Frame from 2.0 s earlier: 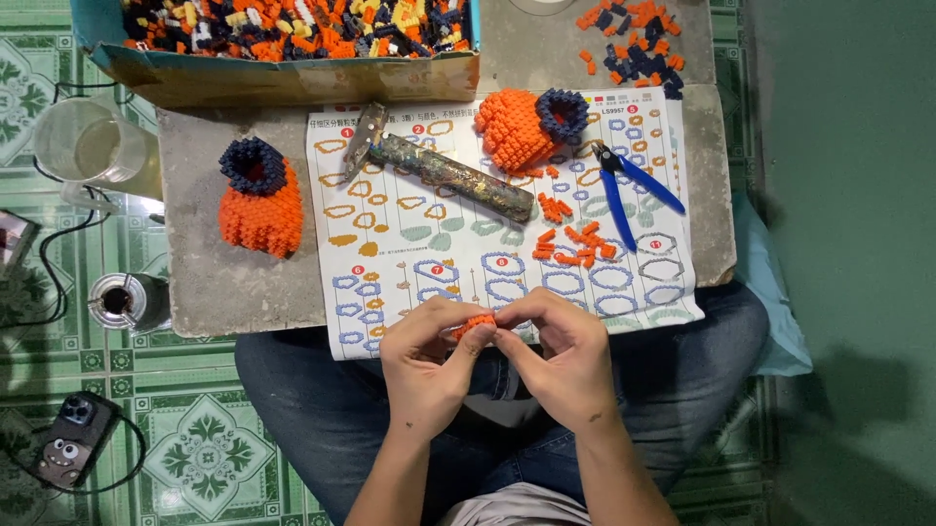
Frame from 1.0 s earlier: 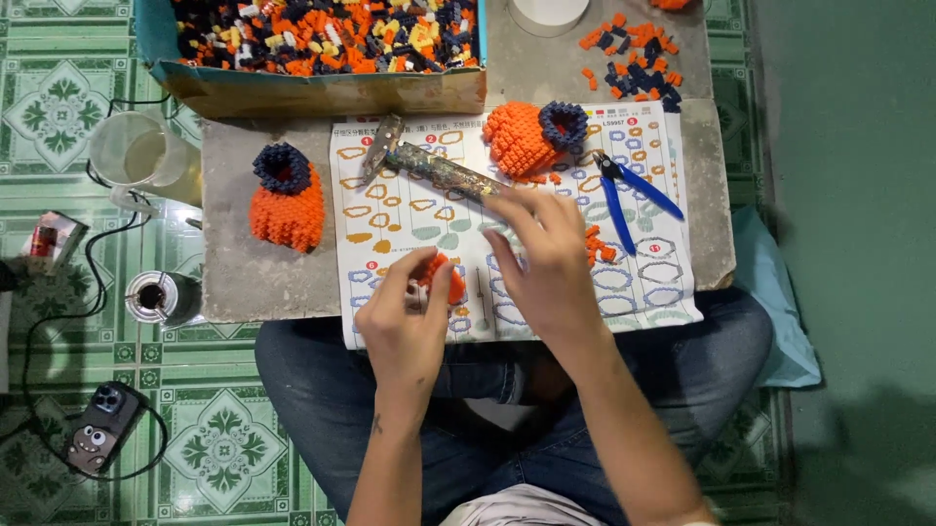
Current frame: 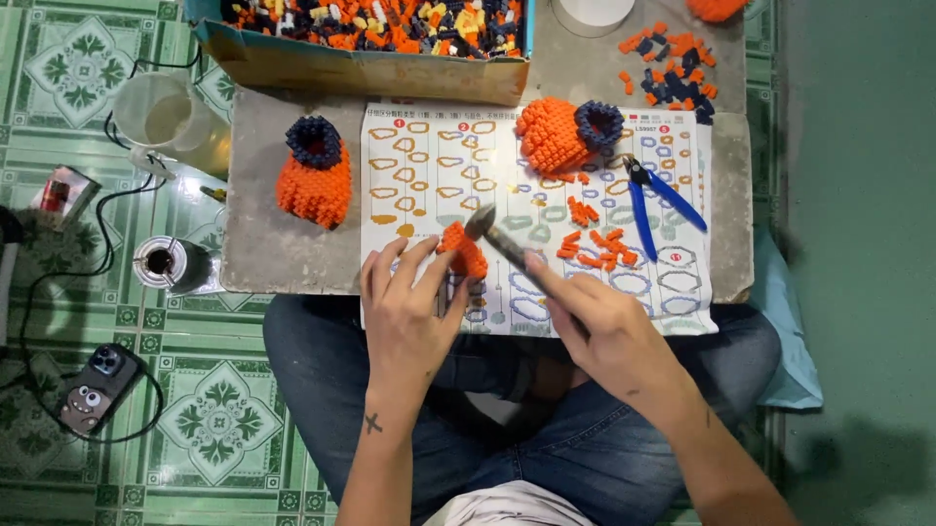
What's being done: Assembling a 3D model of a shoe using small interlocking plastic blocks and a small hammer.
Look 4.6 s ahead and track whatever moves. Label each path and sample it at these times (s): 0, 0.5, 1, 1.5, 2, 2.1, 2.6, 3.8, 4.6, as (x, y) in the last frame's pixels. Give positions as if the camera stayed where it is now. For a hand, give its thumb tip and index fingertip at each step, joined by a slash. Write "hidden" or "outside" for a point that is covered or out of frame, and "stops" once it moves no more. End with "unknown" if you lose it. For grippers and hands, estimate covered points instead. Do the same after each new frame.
small paint-stained hammer: (515, 253) (506, 255) (508, 270) (551, 277) (505, 221) (499, 202) (491, 193) (500, 229) (500, 229)
flat orange block panel: (464, 251) (462, 253) (463, 249) (462, 249) (483, 269) stops
left hand: (470, 280)/(455, 252) (468, 279)/(453, 255) (462, 284)/(450, 251) (463, 280)/(449, 251) (490, 319)/(466, 273) (494, 323)/(468, 275) (495, 333)/(479, 286) (358, 335)/(321, 318) (358, 339)/(324, 323)
right hand: (551, 300)/(522, 254) (539, 303)/(516, 257) (547, 325)/(521, 275) (579, 335)/(562, 280) (548, 273)/(531, 224) (539, 254)/(520, 205) (524, 246)/(506, 198) unknown

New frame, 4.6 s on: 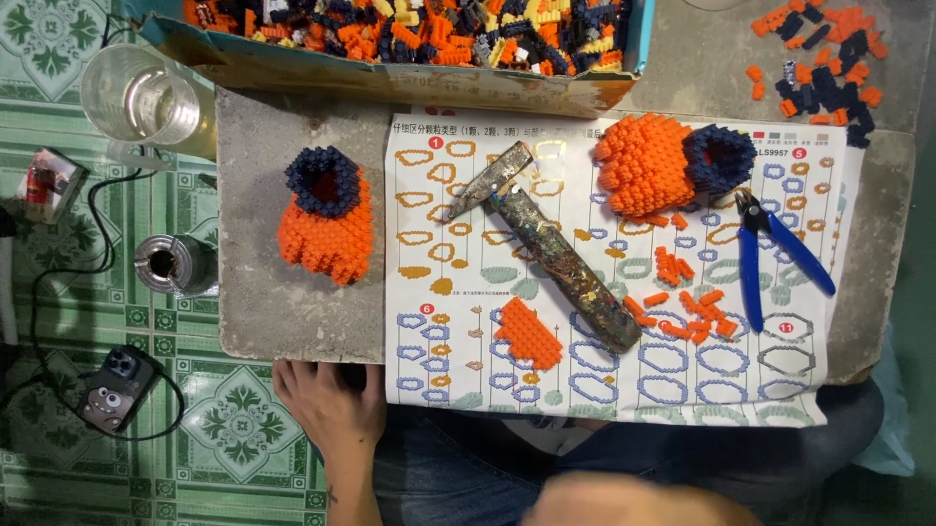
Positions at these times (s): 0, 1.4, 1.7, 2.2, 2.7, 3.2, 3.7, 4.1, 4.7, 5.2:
small paint-stained hammer: (553, 248) (562, 216) (580, 224) stops
left hand: (374, 355)/(333, 338) (377, 362)/(335, 342) (381, 363)/(335, 340) (393, 415)/(392, 410) (528, 387)/(510, 337) (524, 374)/(508, 330) (517, 378)/(504, 329) (540, 398)/(538, 378) (547, 397)/(545, 379) (548, 386)/(548, 373)
right hand: (580, 492)/(558, 503) (584, 317)/(580, 277) (544, 390)/(546, 316) (583, 387)/(588, 344) (570, 397)/(584, 359) (563, 389)/(578, 357) (557, 391)/(573, 361) (660, 372)/(680, 345) (701, 349)/(709, 331) (712, 348)/(715, 328)

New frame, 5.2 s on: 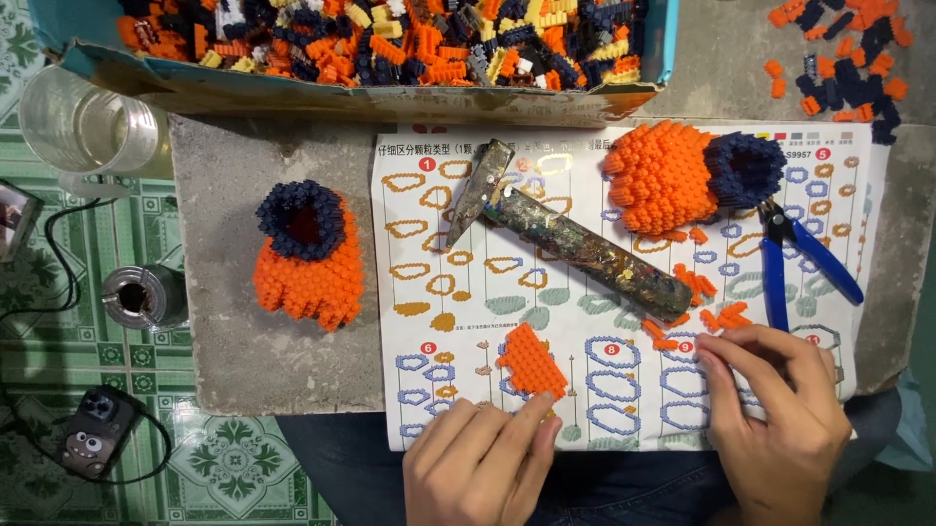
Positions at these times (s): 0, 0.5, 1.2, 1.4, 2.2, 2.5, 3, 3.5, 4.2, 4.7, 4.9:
flat orange block panel: (532, 364) (529, 360) (522, 369) (516, 381) (460, 441) (431, 418) (427, 399) (458, 421) (471, 430) stops
left hand: (545, 420)/(544, 406) (551, 399)/(537, 348) (536, 401)/(511, 341) (529, 413)/(511, 347) (466, 479)/(452, 413) (451, 470)/(409, 388) (449, 452)/(395, 359) (475, 474)/(435, 373) (484, 482)/(449, 383) (478, 474)/(460, 389) (477, 474)/(456, 389)
right hand: (710, 362)/(713, 342) (753, 352)/(760, 323) (762, 365)/(768, 338) (754, 367)/(768, 343) (584, 446)/(577, 430) (574, 433)/(569, 420) (565, 431)/(566, 412) (520, 456)/(516, 436) (525, 457)/(513, 442) (515, 452)/(511, 436) (509, 450)/(509, 434)

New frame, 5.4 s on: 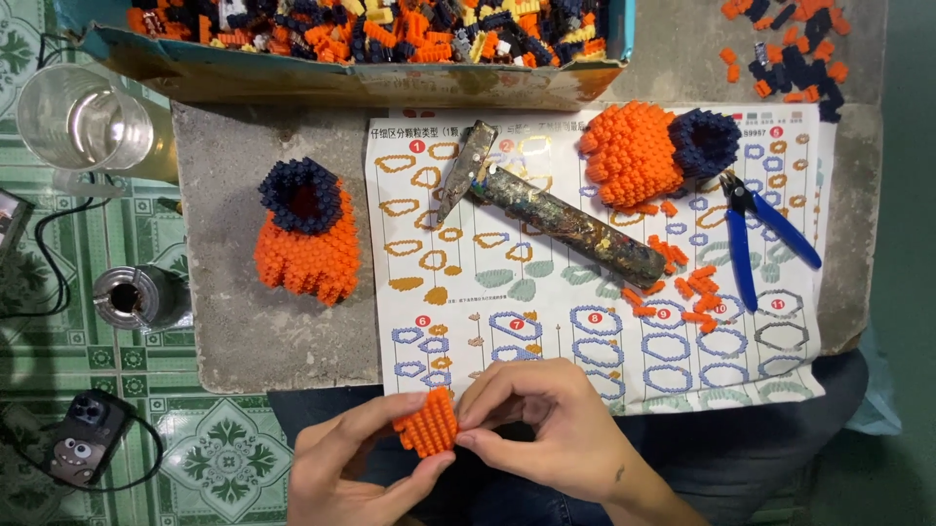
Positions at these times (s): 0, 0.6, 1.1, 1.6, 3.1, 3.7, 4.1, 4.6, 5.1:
small paint-stained hammer: (550, 216) (550, 216) (550, 216) (552, 214) (489, 183) stops
flat orange block panel: (429, 424) (437, 433) (442, 421) (455, 369) hidden (518, 346) stops
narrow orange block strip: hidden hidden hidden hidden hidden (613, 462) (606, 451) (598, 440) (579, 426)
left hand: (447, 463)/(417, 395) (452, 482)/(421, 399) (453, 469)/(422, 380) (483, 407)/(430, 331) (632, 331)/(630, 327) (608, 488)/(610, 460) (608, 480)/(605, 448) (597, 467)/(596, 438) (580, 440)/(572, 417)
right hand: (468, 443)/(475, 435) (483, 455)/(490, 446) (492, 442)/(497, 424) (608, 282)/(609, 225) (687, 334)/(684, 336) (623, 460)/(627, 456) (613, 447)/(612, 443) (602, 433)/(605, 433) (599, 401)/(611, 389)

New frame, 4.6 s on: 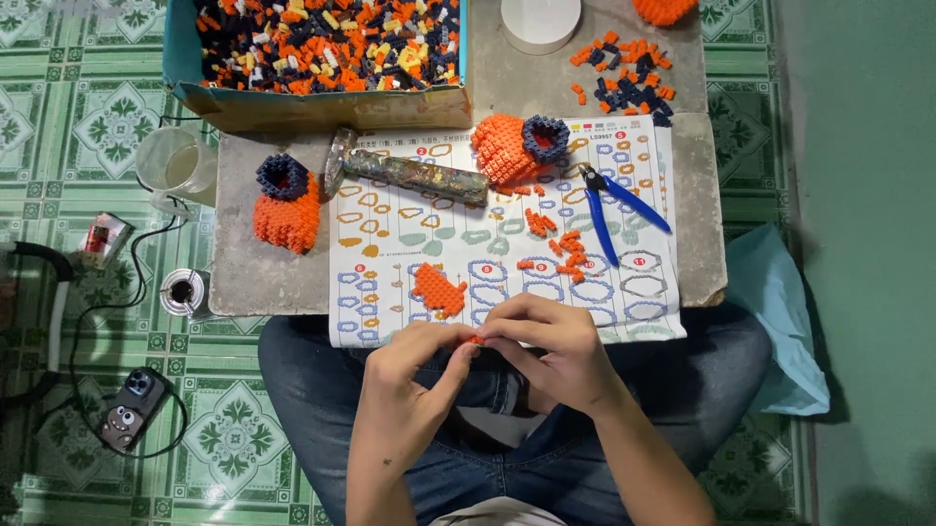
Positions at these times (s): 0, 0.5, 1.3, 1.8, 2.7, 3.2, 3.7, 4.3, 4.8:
flat orange block panel: (439, 291) (439, 291) (439, 291) (439, 291) (439, 291) (439, 291) (439, 291) (441, 294) (450, 311)
narrow orange block strip: (477, 340) (469, 337) (465, 358) (459, 356) (459, 353) (465, 350) (470, 335) (502, 290) (493, 288)
left hand: (473, 356)/(473, 335) (470, 348)/(463, 330) (475, 365)/(467, 358) (472, 364)/(465, 354) (471, 363)/(465, 351) (475, 359)/(471, 342) (475, 342)/(468, 323) (459, 313)/(406, 274) (452, 326)/(436, 280)
right hand: (489, 346)/(481, 333) (496, 333)/(497, 314) (503, 367)/(503, 353) (492, 366)/(488, 352) (494, 367)/(486, 349) (492, 362)/(488, 344) (497, 348)/(487, 334) (514, 308)/(500, 286) (498, 309)/(495, 283)

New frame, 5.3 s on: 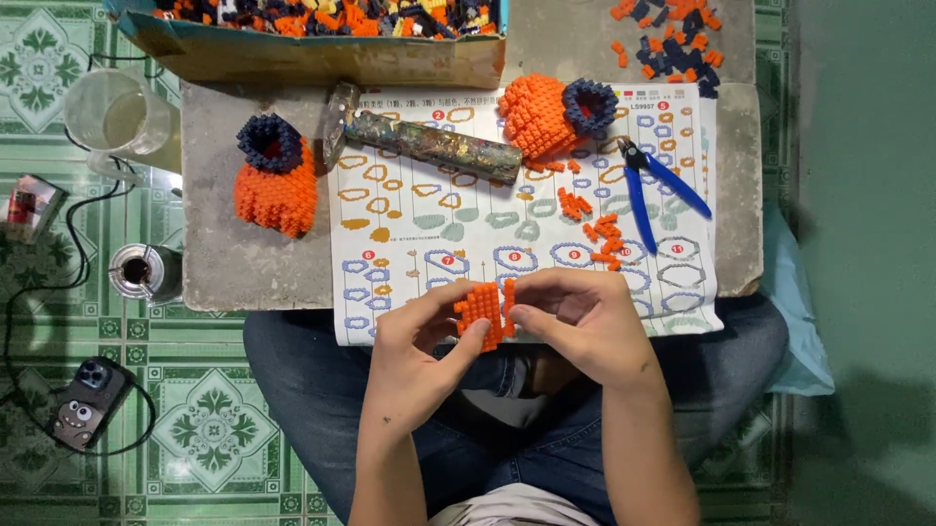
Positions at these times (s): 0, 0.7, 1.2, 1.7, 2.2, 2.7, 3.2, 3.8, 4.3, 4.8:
flat orange block panel: (481, 314) (489, 313) (480, 310) (476, 308) (476, 309) (474, 307) (474, 308) (473, 304) (472, 306) (468, 294)
left hand: (484, 332)/(477, 287) (491, 334)/(487, 290) (490, 318)/(484, 292) (487, 311)/(480, 290) (485, 313)/(483, 284) (485, 312)/(483, 284) (485, 312)/(481, 284) (478, 306)/(483, 277) (498, 326)/(486, 277) (486, 312)/(481, 275)
right hand: (519, 320)/(513, 292) (519, 320)/(515, 292) (509, 323)/(505, 302) (506, 321)/(500, 301) (504, 323)/(498, 303) (505, 320)/(494, 302) (502, 318)/(496, 302) (499, 312)/(493, 299) (498, 311)/(493, 294) (491, 305)/(489, 287)

